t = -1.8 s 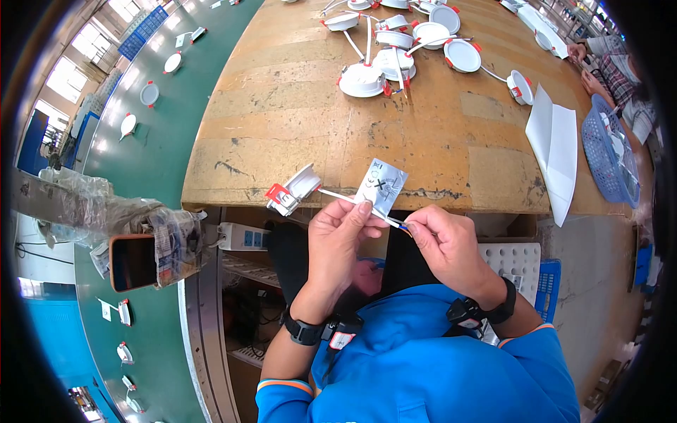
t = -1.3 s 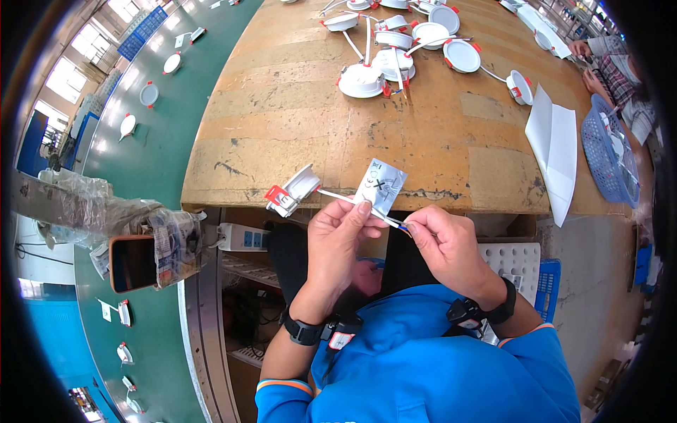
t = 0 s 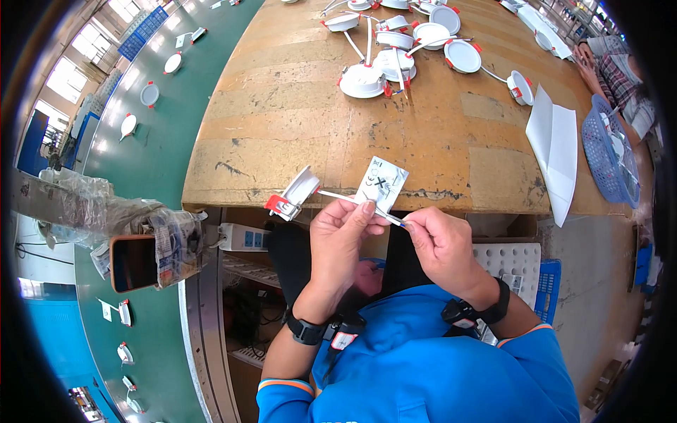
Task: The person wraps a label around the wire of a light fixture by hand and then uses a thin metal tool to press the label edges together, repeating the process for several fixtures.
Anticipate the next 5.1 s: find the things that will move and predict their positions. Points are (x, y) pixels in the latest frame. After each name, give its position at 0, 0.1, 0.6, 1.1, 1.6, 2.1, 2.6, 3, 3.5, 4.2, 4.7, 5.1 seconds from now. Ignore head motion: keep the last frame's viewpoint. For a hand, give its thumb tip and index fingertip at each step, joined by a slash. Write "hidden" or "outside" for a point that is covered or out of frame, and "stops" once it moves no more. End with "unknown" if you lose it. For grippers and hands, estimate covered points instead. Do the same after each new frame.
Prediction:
white round light fixture with red clips and labeled wire: (296, 192) (297, 192) (296, 189) (296, 188) (298, 188) (300, 182) (303, 191) (294, 180) (296, 181) (292, 176) (287, 189) (284, 195)
thin metal tool: (397, 218) (397, 218) (398, 219) (400, 216) (399, 216) (398, 213) (398, 211) (392, 207) (394, 210) (394, 212) (383, 215) (381, 217)
left hand: (367, 202)/(372, 203) (367, 201)/(373, 204) (366, 201)/(371, 204) (365, 198)/(372, 201) (368, 200)/(374, 202) (372, 200)/(379, 203) (374, 200)/(380, 206) (368, 197)/(374, 201) (381, 207)/(385, 206) (378, 207)/(382, 206) (351, 195)/(362, 198) (358, 193)/(370, 196)
right hand: (409, 225)/(413, 223) (409, 224)/(414, 223) (408, 225)/(412, 224) (414, 226)/(419, 224) (413, 225)/(418, 223) (408, 220)/(414, 219) (415, 221)/(426, 224) (404, 213)/(413, 217) (405, 216)/(415, 219) (405, 220)/(419, 230) (396, 222)/(411, 232) (395, 224)/(402, 224)

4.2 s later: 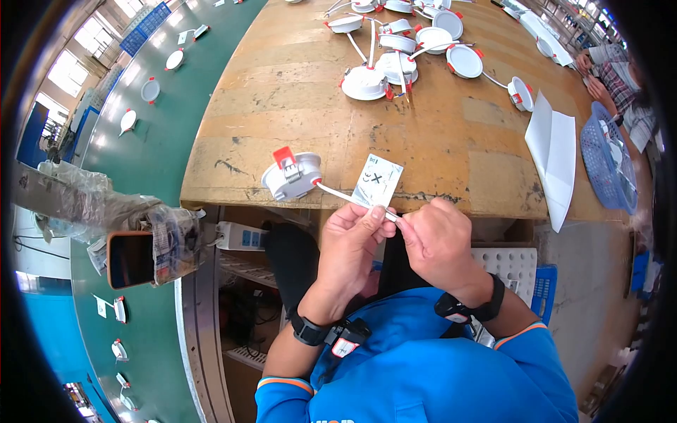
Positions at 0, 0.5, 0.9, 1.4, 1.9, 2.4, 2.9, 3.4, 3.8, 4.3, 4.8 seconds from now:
white round light fixture with red clips and labeled wire: (293, 176) (288, 189) (284, 195) (298, 178) (292, 166) (291, 183) (279, 191) (278, 195) (280, 190) (274, 204) (279, 196)
thin metal tool: (394, 214) (383, 216) (381, 219) (387, 218) (384, 210) (381, 220) (373, 217) (382, 221) (382, 223) (368, 220) (376, 226)
left hand: (378, 209)/(382, 208) (352, 197)/(362, 200) (359, 195)/(370, 197) (363, 204)/(371, 208) (363, 202)/(374, 208) (354, 197)/(368, 205) (335, 196)/(360, 203) (355, 206)/(360, 210) (361, 210)/(368, 215) (341, 201)/(345, 205) (345, 201)/(349, 207)
right hand: (404, 222)/(418, 232) (395, 224)/(410, 234) (395, 225)/(402, 226) (399, 229)/(411, 233) (395, 220)/(407, 232) (392, 225)/(403, 236) (384, 219)/(392, 226) (395, 237)/(400, 231) (395, 237)/(403, 239) (389, 239)/(380, 221) (397, 239)/(382, 225)

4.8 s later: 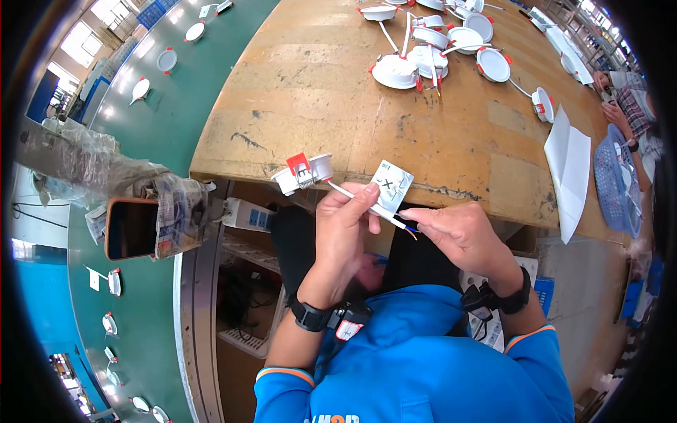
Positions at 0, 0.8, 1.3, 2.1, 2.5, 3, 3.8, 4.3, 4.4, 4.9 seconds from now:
white round light fixture with red clips and labeled wire: (304, 173) (290, 152) (308, 137) (310, 117) (322, 141) (284, 217) (368, 273) (419, 237) (423, 244) (409, 270)
thin metal tool: (401, 215) (460, 137) (470, 134) (449, 170) (445, 166) hidden hidden (501, 204) (492, 206) (494, 219)
left hand: (372, 186)/(375, 193) (353, 175)/(365, 182) (340, 180)/(365, 188) (363, 153)/(350, 109) (323, 184)/(320, 170) (223, 212)/(229, 198) (347, 235)/(339, 188) (424, 214)/(428, 205) (435, 215)/(438, 206) (440, 231)/(442, 226)
right hand: (421, 231)/(408, 215) (479, 158)/(475, 147) (474, 153)/(466, 144) (429, 183)/(428, 170) (431, 179)/(423, 169) (309, 210)/(302, 185) (369, 244)/(366, 241) (458, 219)/(464, 188) (453, 221)/(461, 196) (467, 225)/(463, 225)

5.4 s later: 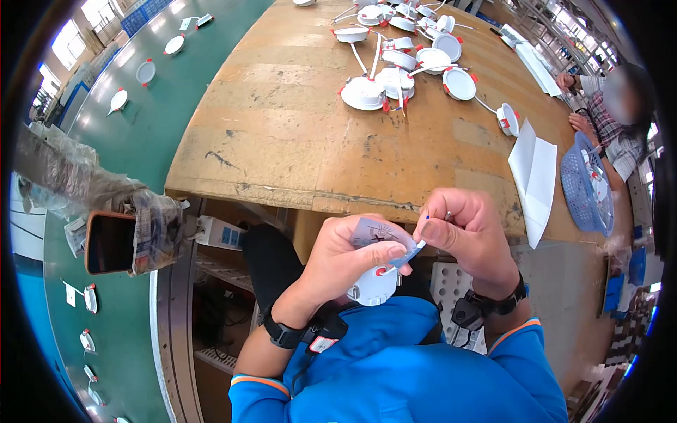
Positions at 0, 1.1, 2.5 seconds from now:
white round light fixture with red clips and labeled wire: (372, 283) (369, 298) (381, 311)
thin metal tool: (449, 216) (456, 232) (470, 208)
left hand: (403, 248)/(406, 241) (408, 272)/(409, 264) (404, 280)/(416, 265)
right hand: (426, 226)/(423, 237) (429, 250)/(430, 257) (446, 227)/(439, 236)

